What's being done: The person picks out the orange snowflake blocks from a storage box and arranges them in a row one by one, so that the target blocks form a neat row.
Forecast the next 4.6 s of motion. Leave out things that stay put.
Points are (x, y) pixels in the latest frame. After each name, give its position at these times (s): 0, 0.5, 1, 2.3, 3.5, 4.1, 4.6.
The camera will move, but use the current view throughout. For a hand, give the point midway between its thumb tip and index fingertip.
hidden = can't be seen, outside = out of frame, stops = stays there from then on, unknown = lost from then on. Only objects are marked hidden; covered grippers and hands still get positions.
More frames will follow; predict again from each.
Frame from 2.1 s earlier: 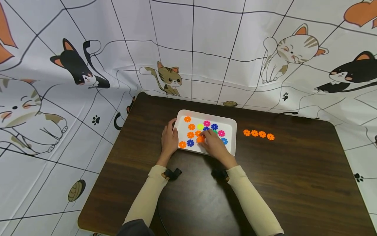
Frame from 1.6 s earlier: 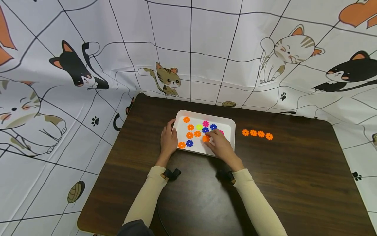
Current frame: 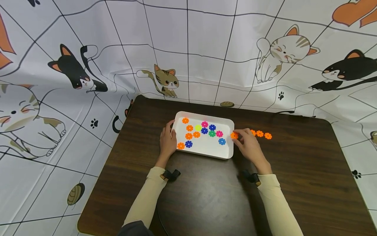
orange snowflake block: (234, 136) (247, 136) (255, 136) (276, 138) hidden (276, 138) (276, 138)
right hand: (231, 136) (243, 135) (251, 135) (272, 137) (255, 130) (231, 128) (211, 132)

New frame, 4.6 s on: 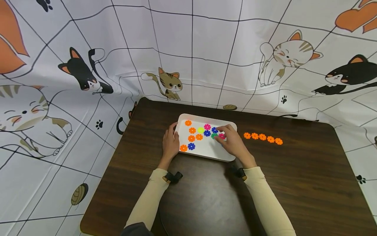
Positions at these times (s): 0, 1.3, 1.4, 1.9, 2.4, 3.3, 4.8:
orange snowflake block: (199, 137) (199, 137) (199, 137) (199, 137) (200, 138) (205, 138) (239, 136)
right hand: (213, 134) (197, 138) (197, 138) (196, 138) (198, 139) (202, 138) (235, 135)

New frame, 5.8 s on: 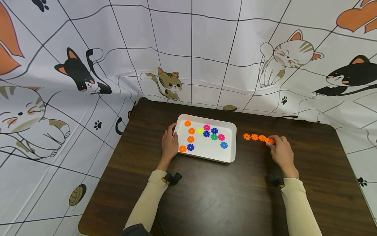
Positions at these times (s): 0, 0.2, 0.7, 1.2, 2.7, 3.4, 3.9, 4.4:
orange snowflake block: (270, 142) (276, 141) (285, 142) (288, 144) hidden (287, 144) stops
right hand: (265, 140) (272, 140) (281, 141) (285, 142) (268, 141) (245, 137) (231, 135) (218, 135)

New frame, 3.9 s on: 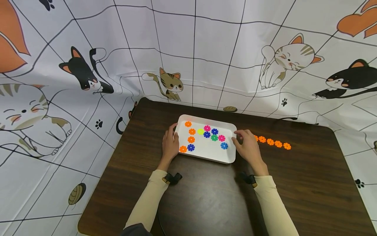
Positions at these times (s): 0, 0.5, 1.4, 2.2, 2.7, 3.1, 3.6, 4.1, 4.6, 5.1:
orange snowflake block: (191, 140) (191, 140) (191, 140) (191, 140) (191, 139) (191, 139) (193, 139) (203, 138) (217, 137) (229, 136)
right hand: (231, 136) (219, 136) (198, 140) (190, 140) (189, 140) (190, 139) (192, 139) (201, 138) (214, 137) (227, 137)

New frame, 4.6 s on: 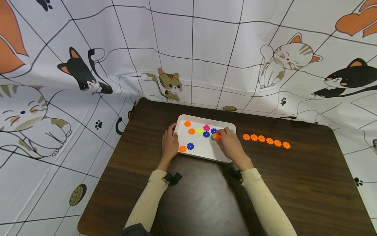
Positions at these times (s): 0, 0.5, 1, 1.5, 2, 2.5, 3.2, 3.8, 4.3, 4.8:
orange snowflake block: (217, 136) (228, 136) (242, 137) (257, 139) (270, 142) (279, 144) (290, 145) (295, 147) stops
right hand: (214, 137) (226, 136) (239, 138) (253, 140) (266, 142) (275, 143) (287, 144) (293, 146) (293, 147) (286, 144)

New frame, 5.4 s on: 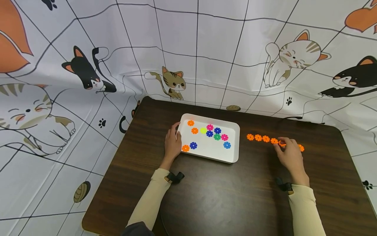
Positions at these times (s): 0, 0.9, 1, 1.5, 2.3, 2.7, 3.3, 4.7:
right hand: (274, 142) (244, 136) (240, 135) (225, 134) (208, 134) (202, 134) (196, 134) (192, 132)

